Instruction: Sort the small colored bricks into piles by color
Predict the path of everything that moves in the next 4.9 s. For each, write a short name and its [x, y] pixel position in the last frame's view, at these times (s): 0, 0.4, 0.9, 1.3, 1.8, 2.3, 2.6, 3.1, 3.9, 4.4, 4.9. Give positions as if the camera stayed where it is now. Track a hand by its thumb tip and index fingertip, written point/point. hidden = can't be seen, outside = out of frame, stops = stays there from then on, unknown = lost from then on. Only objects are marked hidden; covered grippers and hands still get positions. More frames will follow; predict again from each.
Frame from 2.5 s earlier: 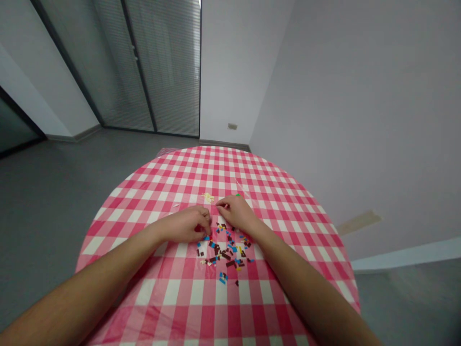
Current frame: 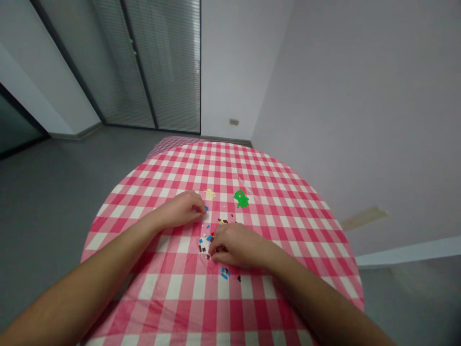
small cream brick: [208, 256] [209, 257] [226, 203] [214, 196] hidden hidden hidden hidden hidden hidden hidden
left hand: [202, 214]/[205, 219] [205, 255]/[201, 266] [204, 253]/[199, 263] [206, 199]/[208, 203] [203, 192]/[204, 195] [202, 191]/[204, 195] [203, 198]/[205, 200] [194, 206]/[199, 208] [200, 238]/[203, 239] [204, 246]/[204, 246] [218, 221]/[223, 225]
right hand: [214, 254]/[210, 257] [212, 257]/[209, 259] [228, 203]/[226, 207] [217, 197]/[215, 198] [242, 225]/[238, 230] [252, 236]/[249, 243] [239, 221]/[236, 225] [218, 193]/[216, 198] [258, 235]/[250, 234] [253, 238]/[246, 239] [239, 223]/[231, 226]

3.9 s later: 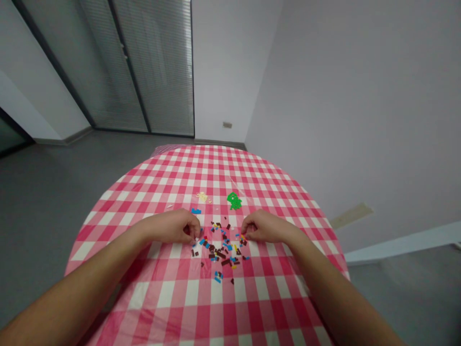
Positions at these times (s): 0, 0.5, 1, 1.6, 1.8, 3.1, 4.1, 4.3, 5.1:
small dark brown brick: [225, 218] [225, 218] [225, 218] [225, 218] [225, 219] hidden hidden hidden [213, 213]
left hand: [193, 242]/[196, 243] [197, 250]/[197, 251] [211, 224]/[216, 228] [198, 205]/[199, 208] [199, 207]/[198, 211] [221, 217]/[224, 222] [203, 199]/[206, 204] unknown
right hand: [251, 236]/[243, 236] [246, 240]/[239, 242] [233, 226]/[224, 229] [226, 218]/[222, 222] [232, 220]/[225, 222] [236, 214]/[234, 215] unknown

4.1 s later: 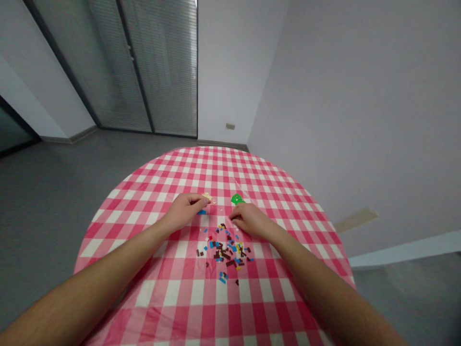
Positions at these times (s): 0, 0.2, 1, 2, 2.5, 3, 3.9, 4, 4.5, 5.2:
small blue brick: hidden hidden hidden [208, 225] [200, 223] [197, 211] hidden hidden hidden hidden
small blue brick: hidden hidden hidden hidden [218, 232] [223, 236] [191, 215] [194, 217] hidden hidden

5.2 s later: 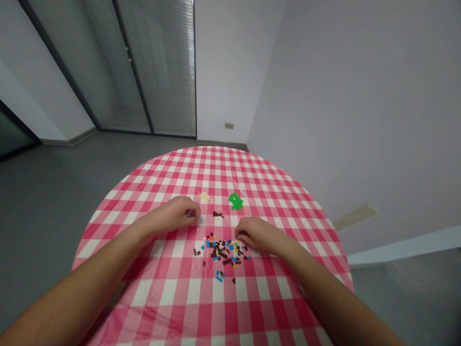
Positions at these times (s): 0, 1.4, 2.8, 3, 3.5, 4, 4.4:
left hand: [193, 220]/[198, 222] [206, 240]/[212, 249] [199, 246]/[201, 251] [198, 246]/[203, 251] [197, 242]/[202, 246] [201, 241]/[195, 247] [195, 229]/[196, 234]
right hand: [241, 236]/[238, 243] [236, 240]/[228, 246] [236, 252]/[234, 256] [239, 251]/[237, 256] [233, 254]/[234, 253] [202, 215]/[202, 214] [207, 206]/[203, 209]

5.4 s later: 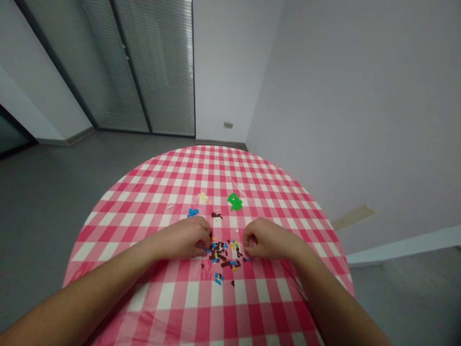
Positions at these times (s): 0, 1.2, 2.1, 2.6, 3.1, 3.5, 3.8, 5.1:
small blue brick: [207, 250] [185, 213] [184, 215] [184, 215] [184, 215] hidden hidden hidden
small blue brick: hidden hidden hidden hidden [214, 249] [200, 221] [186, 210] hidden
left hand: [207, 251]/[203, 255] [182, 211]/[187, 215] [213, 244]/[216, 252] [209, 245]/[212, 252] [211, 246]/[210, 254] [199, 222]/[200, 225] [185, 209]/[186, 211] [187, 205]/[187, 204]
right hand: [253, 250]/[250, 254] [196, 218]/[194, 221] [235, 237]/[233, 241] [236, 239]/[234, 243] [242, 243]/[240, 249] [238, 244]/[239, 251] [237, 245]/[236, 251] [204, 214]/[198, 216]

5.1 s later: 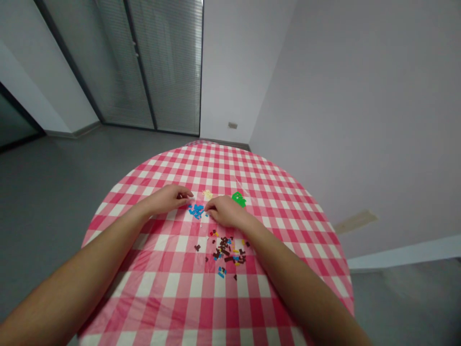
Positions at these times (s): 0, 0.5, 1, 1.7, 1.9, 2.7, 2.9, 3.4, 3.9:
small blue brick: hidden hidden hidden [218, 259] [216, 240] [193, 206] hidden hidden hidden
small blue brick: hidden hidden hidden [232, 243] [231, 244] [219, 219] [199, 214] hidden hidden
left hand: [193, 200]/[193, 200] [201, 216]/[204, 218] [214, 253]/[215, 259] [216, 262]/[213, 274] [213, 240]/[212, 249] [192, 206]/[194, 210] [189, 199]/[194, 201] [198, 206]/[201, 208] [217, 256]/[220, 262]
right hand: [209, 210]/[203, 212] [231, 228]/[224, 232] [234, 240]/[230, 244] [239, 245]/[233, 246] [236, 246]/[234, 245] [222, 226]/[220, 225] [203, 214]/[201, 215] [221, 207]/[216, 209] [243, 261]/[238, 265]

